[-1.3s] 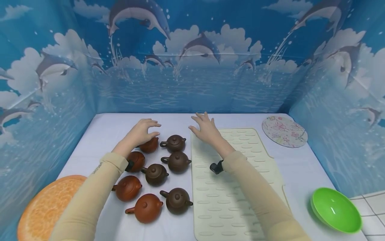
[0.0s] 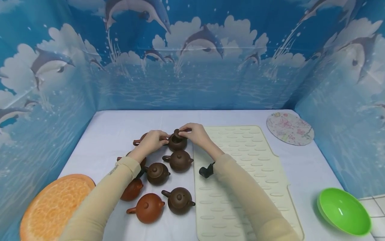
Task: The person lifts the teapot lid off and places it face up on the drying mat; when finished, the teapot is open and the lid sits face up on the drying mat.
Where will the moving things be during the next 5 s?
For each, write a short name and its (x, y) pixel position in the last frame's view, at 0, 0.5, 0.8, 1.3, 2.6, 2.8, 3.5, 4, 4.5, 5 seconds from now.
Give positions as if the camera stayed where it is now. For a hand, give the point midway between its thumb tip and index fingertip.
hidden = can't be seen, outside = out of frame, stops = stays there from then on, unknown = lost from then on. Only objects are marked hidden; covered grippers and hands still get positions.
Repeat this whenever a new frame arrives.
small dark brown teapot lid: (178, 134) (202, 127) (208, 128) (214, 134) (216, 138) stops
dark brown teapot lid: (180, 157) (180, 157) (180, 157) (180, 157) (180, 157) (180, 157) (180, 157) (179, 156) (179, 156) (198, 143)
left hand: (175, 139) (175, 139) (175, 139) (175, 139) (175, 139) (175, 141) (178, 155) stops
right hand: (185, 132) (210, 125) (217, 124) (222, 131) (226, 131) (220, 131) (185, 151) (183, 156) (185, 152) (207, 141)

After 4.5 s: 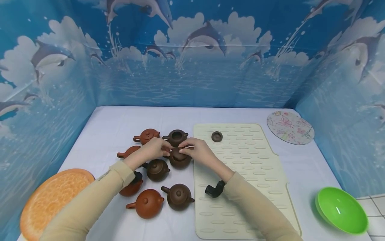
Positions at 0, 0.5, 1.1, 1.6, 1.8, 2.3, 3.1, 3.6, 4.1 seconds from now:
dark brown teapot lid: (179, 153) (199, 141) (213, 141) (218, 150) stops
left hand: (177, 152) (177, 152) (177, 151) (178, 151) (178, 151) (178, 151) (177, 159) (173, 188) (178, 189)
right hand: (185, 149) (208, 139) (223, 136) (226, 145) (226, 146) (228, 147) (227, 142) (202, 167) (185, 191)

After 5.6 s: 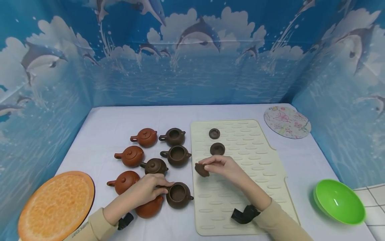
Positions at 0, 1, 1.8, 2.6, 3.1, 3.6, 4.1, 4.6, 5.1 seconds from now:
dark brown teapot lid: (202, 169) (222, 171) stops
dark brown teapot lid: (154, 165) (154, 165) (154, 165) (154, 165) (154, 165) (154, 165) (154, 165) (154, 165) (177, 151)
left hand: (177, 188) (177, 188) (177, 188) (160, 166) (151, 161) stops
right hand: (209, 166) (228, 167) (228, 167) (209, 152) (167, 155) (158, 164) (158, 167) (159, 165) (185, 146)

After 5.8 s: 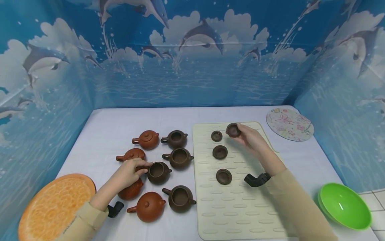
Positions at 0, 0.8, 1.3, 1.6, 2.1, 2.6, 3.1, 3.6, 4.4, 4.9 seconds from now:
red clay teapot lid: (148, 204) (148, 204) (148, 204) (148, 204) (148, 204) (148, 203) (147, 203) (147, 202) (201, 163) (237, 148)
left hand: (155, 167) (155, 167) (153, 164) (155, 188) (148, 208) stops
right hand: (242, 124) (242, 129) (243, 129) (225, 143) (176, 194) (154, 210) (150, 205) (154, 203) (210, 159) (245, 143)

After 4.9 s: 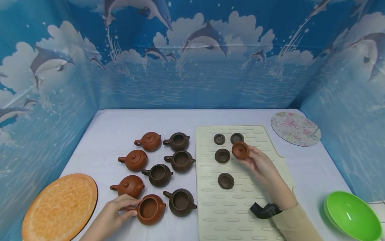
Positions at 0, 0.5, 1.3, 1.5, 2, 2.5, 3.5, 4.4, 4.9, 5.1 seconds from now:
red clay teapot lid: (128, 184) (128, 184) (128, 184) (128, 184) (128, 184) (129, 187) (128, 186) (219, 164) (247, 169) (248, 173)
left hand: (147, 208) (147, 208) (146, 207) (140, 200) (121, 186) (125, 187) stops
right hand: (248, 147) (251, 151) (252, 149) (245, 145) (184, 158) (138, 183) (131, 187) (226, 160) (256, 162) (255, 166)

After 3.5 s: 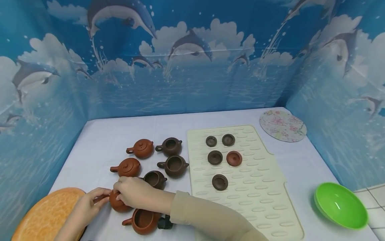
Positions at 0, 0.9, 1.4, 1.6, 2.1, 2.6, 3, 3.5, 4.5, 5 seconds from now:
red clay teapot lid: (120, 195) (211, 165) (238, 168) (239, 172) (240, 178) stops
left hand: (118, 196) (118, 195) (118, 195) (119, 195) (118, 195) (118, 194) (114, 180) (121, 160) (125, 165) (125, 165)
right hand: (123, 195) (217, 161) (246, 161) (246, 165) (244, 172) (247, 169) (236, 155) (164, 146) (130, 165) (130, 164)

